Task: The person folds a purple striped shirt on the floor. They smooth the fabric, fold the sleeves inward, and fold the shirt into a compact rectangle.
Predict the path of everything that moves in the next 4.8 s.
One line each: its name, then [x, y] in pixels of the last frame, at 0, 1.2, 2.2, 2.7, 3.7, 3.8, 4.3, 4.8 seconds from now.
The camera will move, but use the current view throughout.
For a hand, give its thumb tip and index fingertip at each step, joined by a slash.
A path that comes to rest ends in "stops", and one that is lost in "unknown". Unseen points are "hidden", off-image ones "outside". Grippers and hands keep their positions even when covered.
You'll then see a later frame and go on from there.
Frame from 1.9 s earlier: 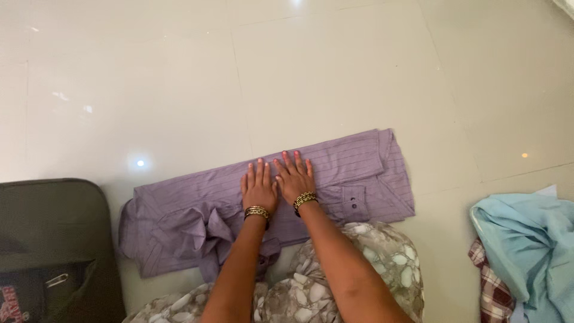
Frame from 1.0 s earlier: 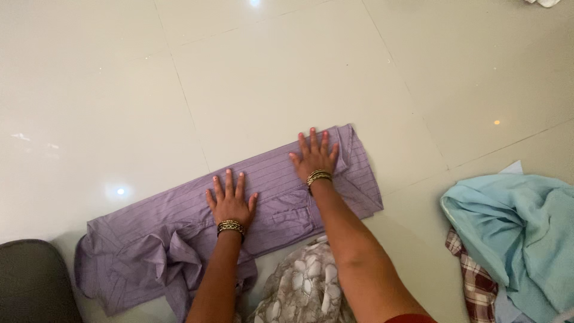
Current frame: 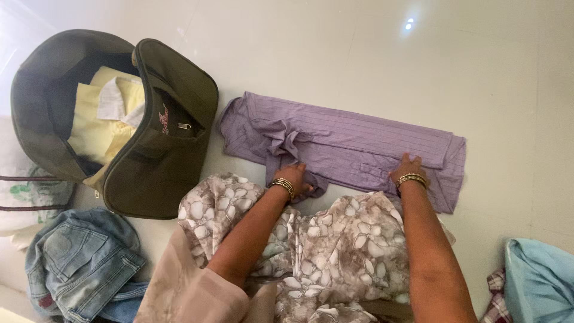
purple striped shirt: [343, 151] [313, 217] [324, 172] [321, 140] [330, 148] stops
left hand: [310, 188]/[302, 166] [305, 318]/[304, 310] [286, 209]/[285, 200] [261, 149]/[264, 146] [270, 100]/[268, 92] [274, 103]/[273, 94] [296, 130]/[297, 132] [300, 136]/[297, 137]
right hand: [386, 173]/[407, 153] [328, 316]/[320, 311] [332, 231]/[332, 223] [409, 93]/[408, 85] [411, 142]/[415, 141] [408, 142]/[416, 140] [411, 142]/[417, 136] [412, 144]/[419, 137]

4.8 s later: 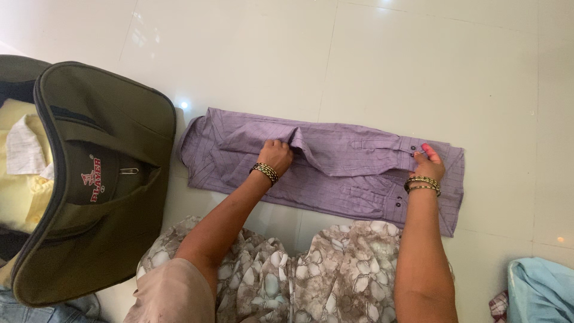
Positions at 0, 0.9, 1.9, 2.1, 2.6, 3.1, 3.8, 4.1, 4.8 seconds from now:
purple striped shirt: [325, 169] [324, 170] [320, 164] [320, 163] [322, 165] [314, 164] stops
left hand: [287, 155]/[283, 155] [244, 155]/[242, 156] [250, 130]/[250, 148] [251, 131]/[250, 148] [247, 122]/[247, 121] [302, 176]/[301, 152] [305, 189]/[308, 181] [302, 190]/[306, 178] [289, 182]/[291, 175]
right hand: [415, 153]/[423, 144] [381, 148]/[382, 140] [302, 170]/[297, 170] [310, 171]/[305, 173] [336, 162]/[331, 156] [349, 158]/[373, 150] [409, 155]/[414, 160] [407, 153]/[414, 164] [397, 158]/[402, 162]

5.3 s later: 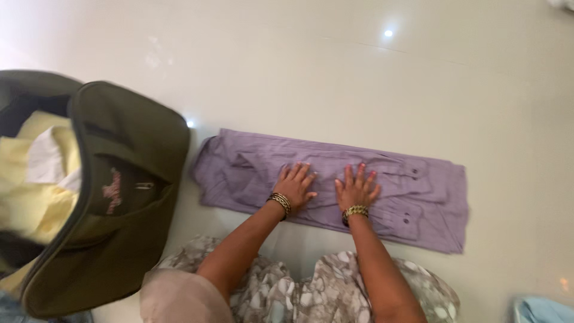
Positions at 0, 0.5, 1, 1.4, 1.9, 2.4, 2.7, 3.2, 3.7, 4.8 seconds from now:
purple striped shirt: [332, 187] [342, 188] [339, 183] [336, 183] [328, 185] [329, 185] [332, 180] [332, 180] [332, 184] [319, 182]
left hand: [314, 191]/[311, 172] [275, 167]/[268, 147] [289, 156]/[284, 142] [273, 157]/[267, 141] [286, 154]/[281, 140] [275, 165]/[267, 148] [292, 186]/[295, 168] [286, 192]/[290, 190] [292, 192]/[290, 189] [323, 195]/[316, 176]
right hand: [341, 178]/[354, 163] [358, 183]/[371, 168] [307, 157]/[307, 151] [271, 158]/[274, 144] [310, 161]/[315, 143] [339, 176]/[349, 161] [295, 212]/[292, 187] [302, 205]/[301, 203] [299, 204]/[302, 197] [305, 198]/[311, 179]

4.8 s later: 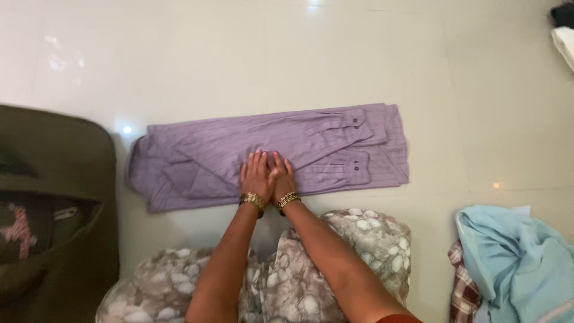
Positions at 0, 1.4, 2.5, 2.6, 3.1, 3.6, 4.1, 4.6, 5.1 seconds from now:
purple striped shirt: [272, 156] [290, 159] [296, 158] [294, 156] [292, 160] stops
left hand: [277, 169]/[267, 151] [287, 147]/[274, 126] [275, 188]/[263, 167] [270, 188]/[263, 175] [253, 189]/[256, 184] [261, 188]/[258, 186] [252, 176]/[238, 156] [253, 154]/[242, 139] [244, 159]/[230, 142]
right hand: [262, 176]/[264, 155] [311, 129]/[318, 112] [368, 153]/[375, 148] [366, 164]/[376, 162] [360, 168]/[372, 161] [373, 166]/[386, 161] [342, 158]/[347, 153] [270, 145]/[269, 140] [250, 152]/[252, 135]

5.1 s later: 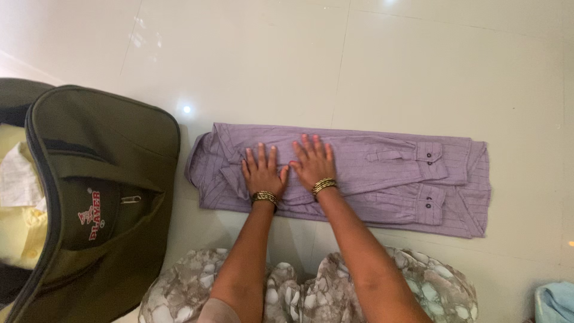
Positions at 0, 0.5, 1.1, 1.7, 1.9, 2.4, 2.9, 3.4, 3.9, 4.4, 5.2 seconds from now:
purple striped shirt: [339, 178] [315, 173] [331, 178] [320, 175] [324, 176] [334, 174] [339, 174] [348, 174] [330, 172] [346, 176] [344, 172]
left hand: [285, 166]/[272, 146] [312, 169]/[305, 147] [314, 176]/[306, 153] [325, 177]/[321, 153] [321, 181]/[312, 156] [314, 185]/[307, 162] [293, 193]/[278, 171] [321, 198]/[317, 175] [290, 191]/[261, 170] [267, 167]/[259, 158] [249, 141]/[234, 123]
right hand: [291, 160]/[296, 141] [310, 159]/[311, 141] [345, 156]/[360, 139] [325, 163]/[336, 143] [351, 152]/[369, 135] [355, 171]/[370, 152] [375, 181]/[397, 166] [322, 191]/[324, 171] [352, 174]/[370, 156] [347, 157]/[355, 146] [269, 154]/[267, 137]

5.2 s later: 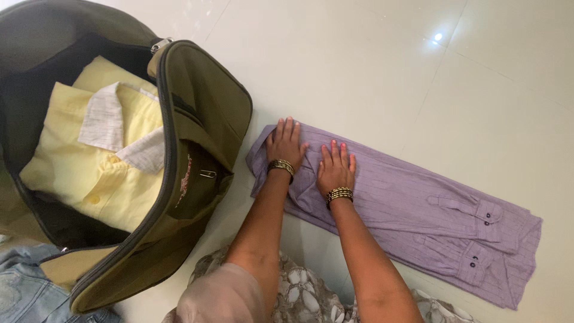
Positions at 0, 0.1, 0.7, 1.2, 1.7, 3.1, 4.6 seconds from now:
purple striped shirt: [393, 208] [393, 209] [396, 207] [393, 204] [397, 207] [387, 206] [381, 196]
left hand: [306, 143]/[297, 120] [291, 130]/[289, 131] [302, 117]/[298, 118] [290, 110]/[289, 104] [325, 168]/[324, 145] [285, 174]/[277, 157] [307, 165]/[299, 167]
right hand: [321, 163]/[324, 146] [323, 164]/[326, 147] [323, 164]/[326, 147] [323, 163]/[326, 146] [323, 163]/[331, 143] [315, 206]/[317, 206] [340, 208]/[345, 208]

